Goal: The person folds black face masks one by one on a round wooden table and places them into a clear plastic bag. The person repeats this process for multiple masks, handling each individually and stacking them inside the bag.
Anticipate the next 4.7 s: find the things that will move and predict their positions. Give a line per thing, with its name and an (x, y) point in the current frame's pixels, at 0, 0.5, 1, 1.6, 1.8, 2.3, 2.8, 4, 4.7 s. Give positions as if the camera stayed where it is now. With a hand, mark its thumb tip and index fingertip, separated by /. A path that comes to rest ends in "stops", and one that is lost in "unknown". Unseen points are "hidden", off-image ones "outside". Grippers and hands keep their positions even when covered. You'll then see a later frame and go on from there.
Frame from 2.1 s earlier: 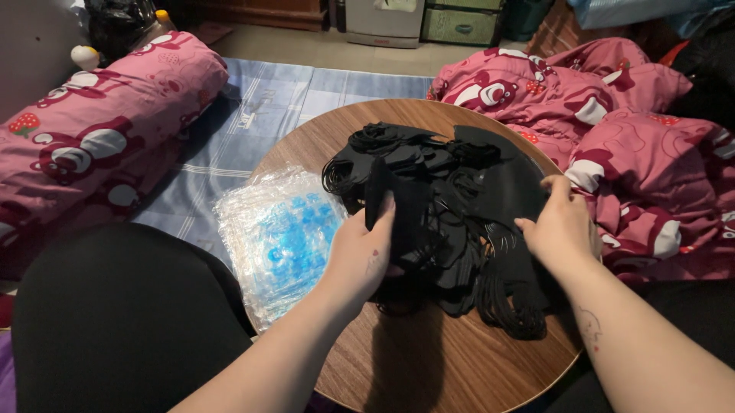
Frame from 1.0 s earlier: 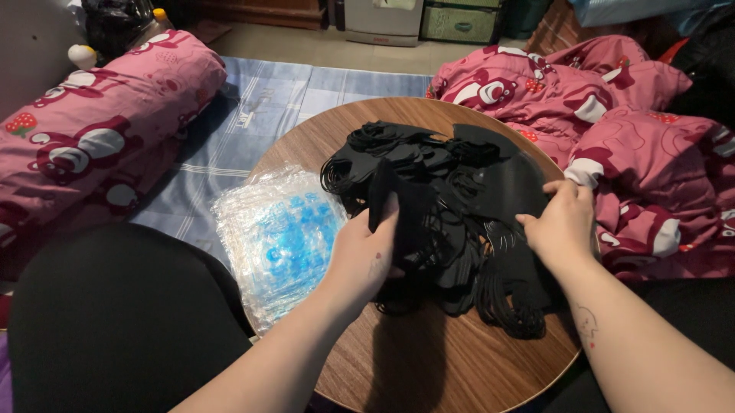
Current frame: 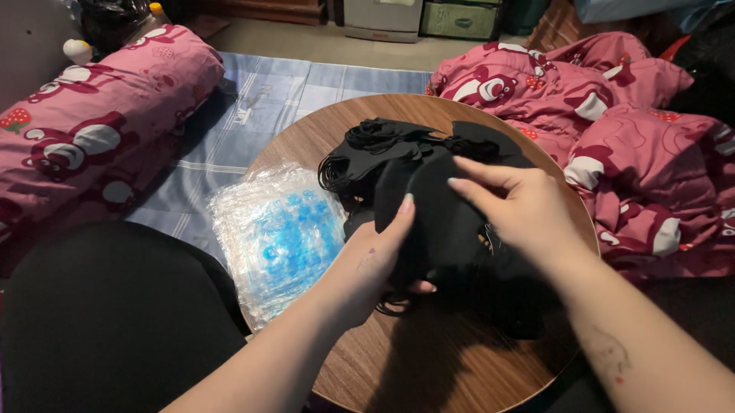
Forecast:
stack of black face masks: (396, 209) (422, 223) (425, 227) (418, 233) (418, 221) (391, 214) (402, 209) (389, 212) (423, 227)
black face mask: (448, 212) (436, 226) (437, 229) hidden hidden hidden hidden hidden hidden
black face mask: hidden hidden hidden hidden (520, 188) (520, 188) (518, 192) (456, 209) (437, 230)
left hand: (416, 190)/(420, 228) (441, 209)/(439, 240) (433, 212)/(437, 248) (434, 241)/(424, 267) (428, 230)/(424, 261) (384, 186)/(394, 223) (398, 193)/(411, 226) (403, 186)/(406, 223) (442, 205)/(438, 234)
right hand: (460, 189)/(460, 162) (438, 197)/(434, 173) (437, 197)/(437, 170) (417, 219)/(401, 194) (425, 223)/(418, 163) (494, 208)/(506, 186) (519, 226)/(559, 200) (470, 180)/(480, 159) (443, 195)/(438, 179)

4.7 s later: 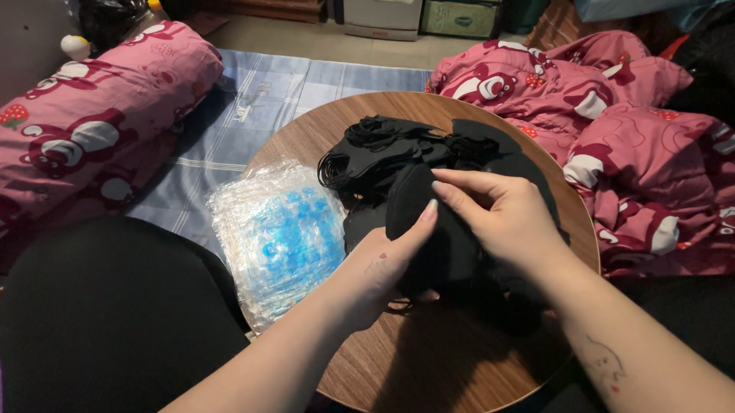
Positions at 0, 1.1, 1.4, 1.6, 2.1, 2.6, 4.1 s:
stack of black face masks: (423, 224) (419, 227) (416, 232) (415, 228) (405, 200) (394, 201) (389, 209)
black face mask: hidden hidden hidden hidden (517, 174) (514, 186) (459, 198)
left hand: (442, 201)/(437, 231) (434, 244)/(426, 263) (430, 245)/(425, 270) (427, 241)/(422, 270) (389, 173)/(397, 211) (381, 180)/(397, 216) (391, 173)/(398, 214)
right hand: (442, 192)/(438, 176) (414, 214)/(405, 179) (408, 221)/(397, 194) (409, 221)/(404, 174) (469, 218)/(470, 198) (518, 208)/(557, 201) (474, 161)/(488, 161)

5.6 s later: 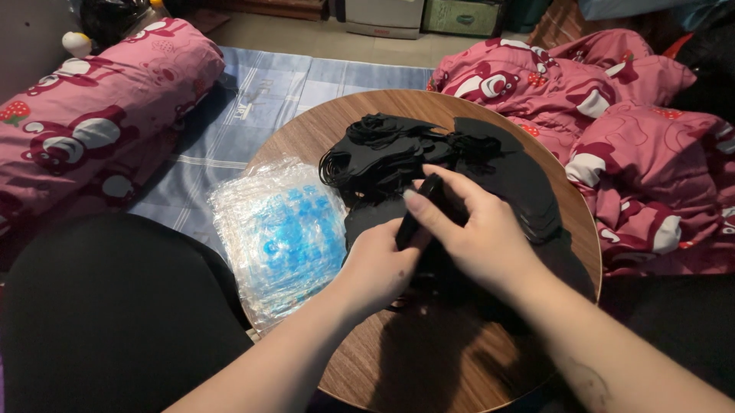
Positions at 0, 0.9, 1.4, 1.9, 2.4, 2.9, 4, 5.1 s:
stack of black face masks: (421, 216) (419, 215) (417, 215) (417, 213) (417, 215) (414, 211) (413, 210) (399, 206)
black face mask: hidden hidden hidden hidden (517, 189) (517, 189) (539, 115) (442, 211)
left hand: (423, 248)/(426, 250) (414, 252)/(420, 248) (412, 254)/(420, 251) (413, 255)/(419, 255) (413, 248)/(418, 253) (417, 229)/(422, 238) (415, 206)/(419, 245) (433, 189)/(423, 219)
right hand: (411, 199)/(423, 169) (408, 207)/(414, 179) (407, 209)/(413, 177) (406, 209)/(411, 177) (403, 211)/(409, 177) (503, 181)/(526, 175) (587, 126)/(593, 120) (456, 184)/(453, 160)

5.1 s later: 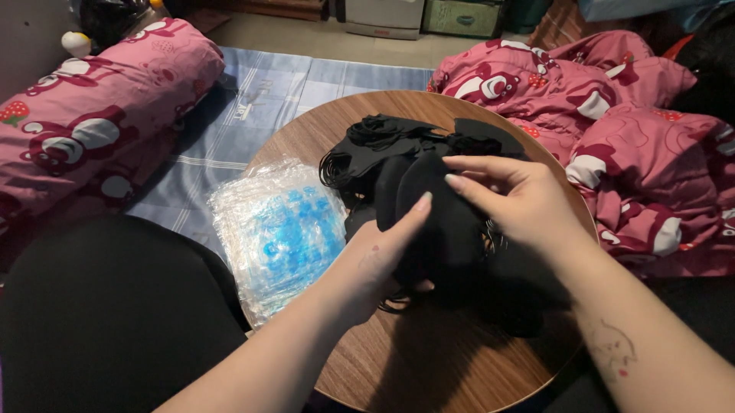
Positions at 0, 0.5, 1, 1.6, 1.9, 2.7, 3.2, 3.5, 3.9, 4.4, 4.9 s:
stack of black face masks: (400, 206) (419, 218) (425, 222) (417, 224) (416, 214) (351, 174) (350, 175) (351, 178) (352, 176) (361, 174) (406, 200)
black face mask: hidden hidden hidden hidden hidden (392, 238) (393, 235) (396, 235) (394, 239) (433, 227) (444, 241)
left hand: (434, 190)/(423, 220) (441, 205)/(435, 228) (438, 216)/(429, 240) (430, 247)/(427, 252) (429, 226)/(425, 251) (340, 156)/(350, 184) (343, 156)/(351, 186) (342, 155)/(350, 187) (339, 157)/(353, 186) (367, 162)/(370, 188) (420, 207)/(411, 229)
right hand: (456, 185)/(454, 161) (450, 191)/(449, 168) (440, 191)/(442, 165) (409, 209)/(398, 188) (420, 210)/(418, 152) (426, 237)/(432, 211) (420, 249)/(426, 224) (420, 251)/(429, 224) (411, 241)/(420, 229) (438, 194)/(444, 184) (434, 219)/(431, 215)

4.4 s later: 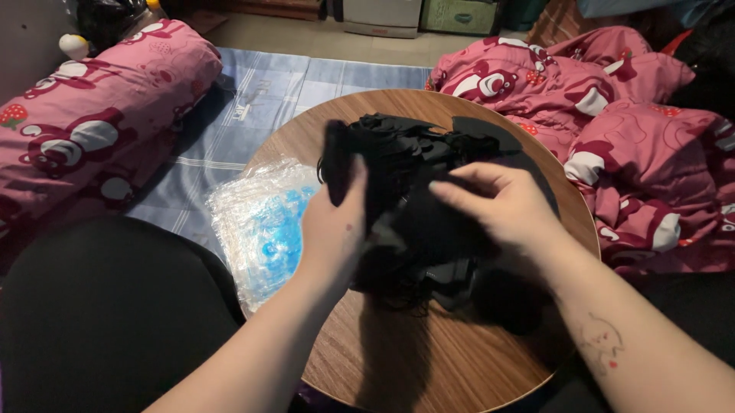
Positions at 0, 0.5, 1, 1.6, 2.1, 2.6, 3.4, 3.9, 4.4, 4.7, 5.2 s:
stack of black face masks: (358, 172) (404, 198) (365, 187) (410, 214) (419, 216) (421, 221) (408, 217) (409, 215) (415, 208) (407, 199) (438, 197)
black face mask: (431, 224) (442, 238) (424, 187) (427, 210) (429, 219) (430, 223) hidden hidden hidden hidden hidden
left hand: (363, 159)/(367, 186) (417, 204)/(409, 226) (378, 166)/(379, 196) (436, 196)/(426, 215) (439, 209)/(431, 226) (436, 213)/(427, 233) (417, 235)/(413, 240) (418, 231)/(412, 245) (410, 190)/(403, 225) (401, 184)/(399, 212) (401, 198)/(391, 227)
right hand: (435, 191)/(442, 181) (431, 216)/(429, 212) (446, 176)/(454, 167) (436, 188)/(434, 159) (436, 188)/(429, 164) (435, 196)/(428, 174) (401, 208)/(393, 166) (406, 198)/(396, 181) (445, 238)/(437, 183) (460, 224)/(456, 177) (461, 177)/(455, 185)

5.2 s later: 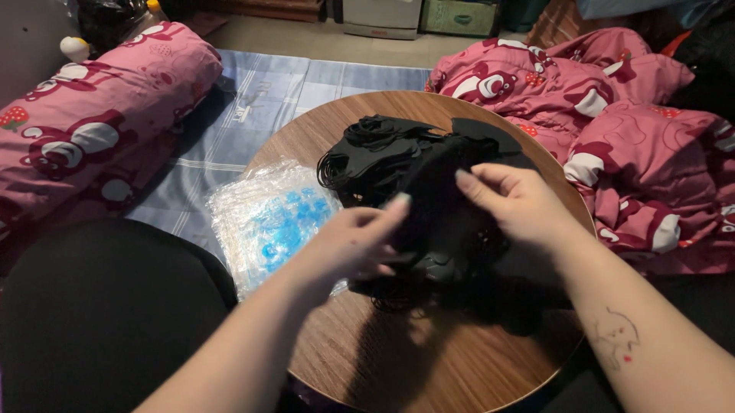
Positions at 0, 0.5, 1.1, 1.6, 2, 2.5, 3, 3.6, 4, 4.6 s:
stack of black face masks: (439, 197) (446, 188) (443, 192) (406, 217) (413, 213) (414, 238) (426, 218) (415, 225) (418, 229) (441, 225)
clear plastic bag: (276, 234) (289, 234) (289, 235) (343, 134) (366, 167) (381, 182) (372, 175) (391, 198) (397, 200) (420, 197)
left hand: (401, 198)/(392, 228) (257, 210)/(245, 221) (233, 185)/(223, 199) (300, 138)/(305, 138) (333, 157)/(334, 176) (338, 170)/(336, 156) (291, 153)/(320, 157) (385, 190)/(404, 184) (388, 193)/(407, 185) (406, 208)/(429, 169)
right hand: (462, 178)/(456, 185) (473, 163)/(470, 176) (462, 171)/(458, 178) (432, 179)/(406, 190) (438, 178)/(421, 195) (425, 205)/(419, 214) (442, 192)/(437, 193) (428, 203)/(415, 201) (429, 208)/(415, 205) (457, 182)/(442, 194)

